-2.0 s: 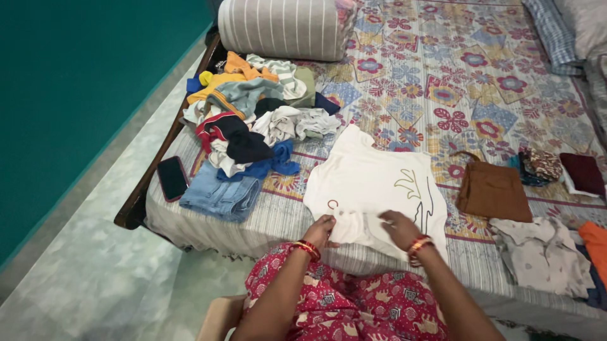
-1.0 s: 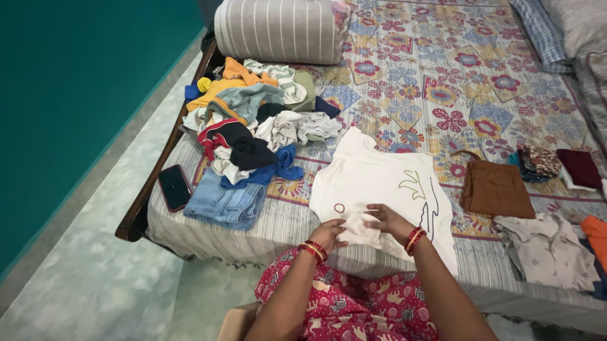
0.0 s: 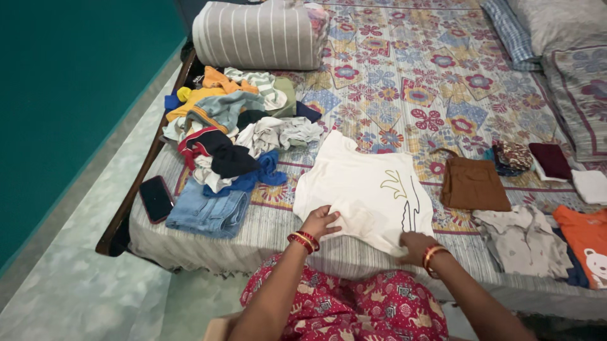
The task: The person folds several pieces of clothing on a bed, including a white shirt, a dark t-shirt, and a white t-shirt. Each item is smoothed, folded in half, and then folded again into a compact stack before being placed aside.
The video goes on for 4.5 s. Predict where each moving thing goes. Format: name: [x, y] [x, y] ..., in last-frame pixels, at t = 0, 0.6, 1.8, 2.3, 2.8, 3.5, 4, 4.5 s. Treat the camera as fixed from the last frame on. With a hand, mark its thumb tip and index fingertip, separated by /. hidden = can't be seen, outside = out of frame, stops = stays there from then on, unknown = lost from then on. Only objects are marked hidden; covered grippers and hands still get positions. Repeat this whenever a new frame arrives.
white shirt with palm print: [362, 195] [364, 187] [360, 185] [361, 187] [357, 188] [357, 181] [360, 183] [357, 180]
left hand: [337, 213]/[340, 211] [334, 175]/[331, 172] [316, 207]/[316, 195] [358, 234]/[356, 211] [322, 216]/[306, 194] [325, 198]/[329, 198] [321, 191]/[328, 197] [325, 204]/[318, 189]
right hand: [400, 263]/[405, 247] [416, 208]/[421, 202] [422, 205]/[425, 201] [349, 221]/[358, 204] [399, 217]/[424, 204] [342, 185]/[352, 164] [336, 186]/[342, 174] [354, 216]/[350, 212]

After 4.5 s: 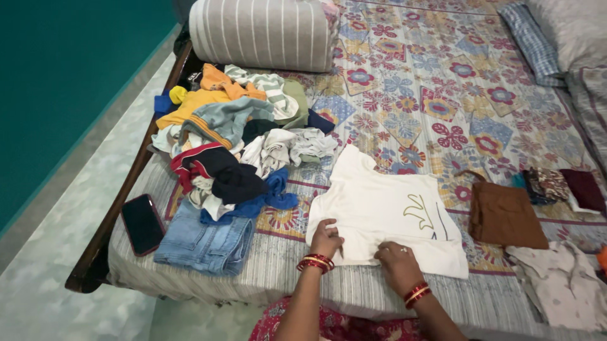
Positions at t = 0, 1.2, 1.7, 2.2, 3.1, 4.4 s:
white shirt with palm print: [383, 216] [382, 219] [384, 219] [388, 216] [386, 216] [386, 232]
left hand: [343, 239]/[334, 221] [372, 251]/[361, 225] [371, 235]/[361, 211] [362, 227]/[341, 205] [330, 204]/[342, 203] [343, 223]/[349, 219]
right hand: [383, 262]/[377, 256] [384, 243]/[394, 223] [411, 223]/[421, 210] [341, 181]/[328, 171] [362, 163]/[372, 149] [443, 221]/[445, 211]

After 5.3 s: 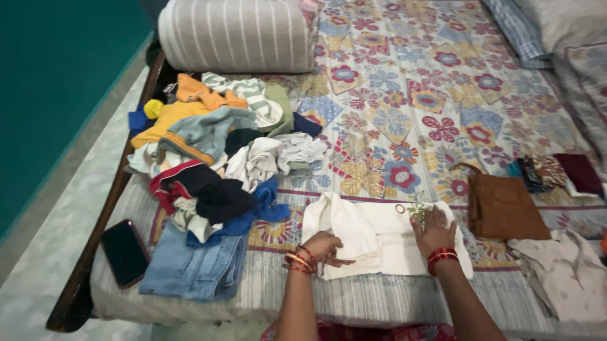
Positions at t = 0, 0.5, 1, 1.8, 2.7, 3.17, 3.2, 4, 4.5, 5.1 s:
left hand: [341, 242]/[339, 247] [343, 245]/[342, 250] [341, 244]/[337, 254] [342, 234]/[333, 248] [333, 226]/[327, 215] [347, 222]/[344, 202] [352, 223]/[350, 201] [359, 219]/[344, 193] [362, 223]/[342, 201] [360, 223]/[340, 201]
right hand: [411, 221]/[424, 208] [317, 208]/[306, 204] [430, 216]/[446, 203] [359, 254]/[356, 234] [359, 208]/[362, 204] [362, 210]/[362, 200] [360, 212]/[359, 201] [450, 203]/[445, 196] [442, 194]/[446, 193] [383, 223]/[391, 205]

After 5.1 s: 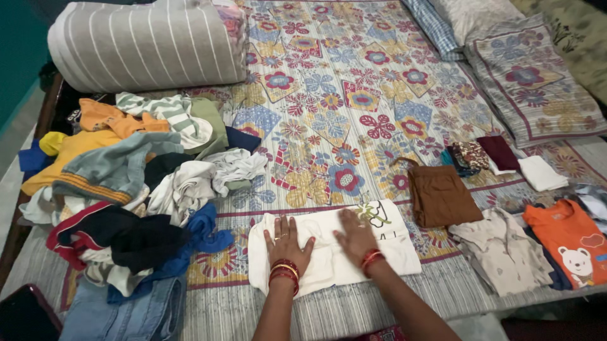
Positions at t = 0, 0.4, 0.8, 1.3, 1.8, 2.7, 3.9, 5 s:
folded brown shorts: [442, 195] [442, 195] [442, 197] [449, 178] [365, 233] [365, 238] [371, 243] [371, 243]
left hand: [312, 238]/[289, 218] [312, 239]/[289, 219] [309, 235]/[292, 218] [296, 224]/[294, 212] [312, 234]/[319, 226] [346, 257]/[331, 227] [262, 240]/[247, 236] [277, 232]/[274, 223]
right hand: [336, 232]/[342, 211] [367, 229]/[379, 209] [443, 215]/[439, 221] [447, 173]/[451, 170] [347, 247]/[352, 235] [384, 225]/[394, 225] [331, 251]/[338, 225] [291, 261]/[289, 239]

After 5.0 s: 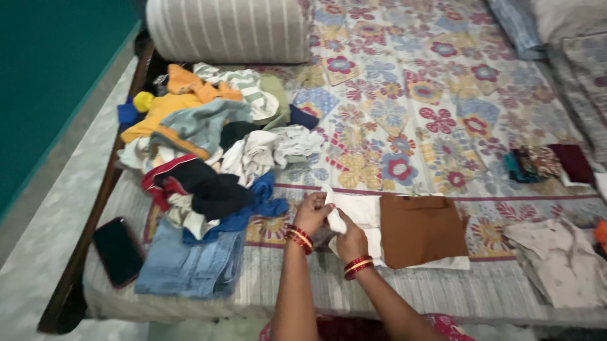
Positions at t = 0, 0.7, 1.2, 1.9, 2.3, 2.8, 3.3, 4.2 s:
white shirt with palm print: [376, 231] [421, 229] [426, 228] [428, 228] [422, 230] [429, 230] [428, 233] [484, 203]
left hand: [332, 204]/[329, 196] [401, 232]/[400, 214] [429, 241]/[418, 212] [428, 232]/[415, 207] [429, 232]/[415, 208] [378, 255]/[360, 231] [378, 255]/[363, 228] [379, 249]/[360, 225]
right hand: [341, 234]/[340, 214] [453, 235]/[441, 226] [469, 218]/[477, 213] [475, 218]/[483, 211] [450, 218]/[458, 207] [452, 207]/[453, 200] [378, 242]/[408, 214] [512, 188]/[510, 161]

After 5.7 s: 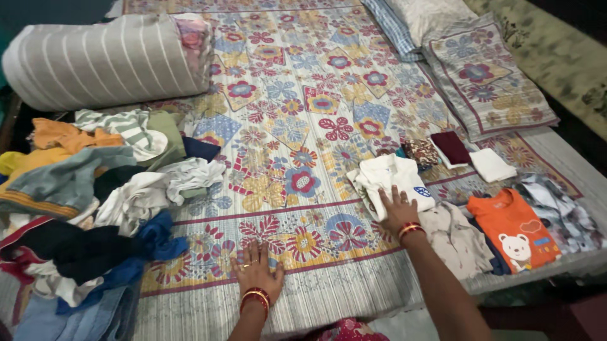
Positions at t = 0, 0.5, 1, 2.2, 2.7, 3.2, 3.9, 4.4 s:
black garment with red trim: [71, 252] [71, 252] [71, 252] [71, 252] [71, 252] [83, 245] [264, 297] [300, 290]
left hand: [279, 264]/[262, 242] [281, 264]/[264, 242] [281, 264]/[264, 242] [283, 267]/[264, 245] [267, 271]/[252, 257] [107, 245]/[91, 254] [208, 233]/[199, 230] [269, 239]/[254, 245]
right hand: [381, 223]/[382, 189] [380, 225]/[386, 197] [357, 201]/[360, 193] [366, 202]/[393, 183] [283, 270]/[292, 240] [278, 272]/[289, 242] [257, 275]/[276, 228] [322, 261]/[335, 252]

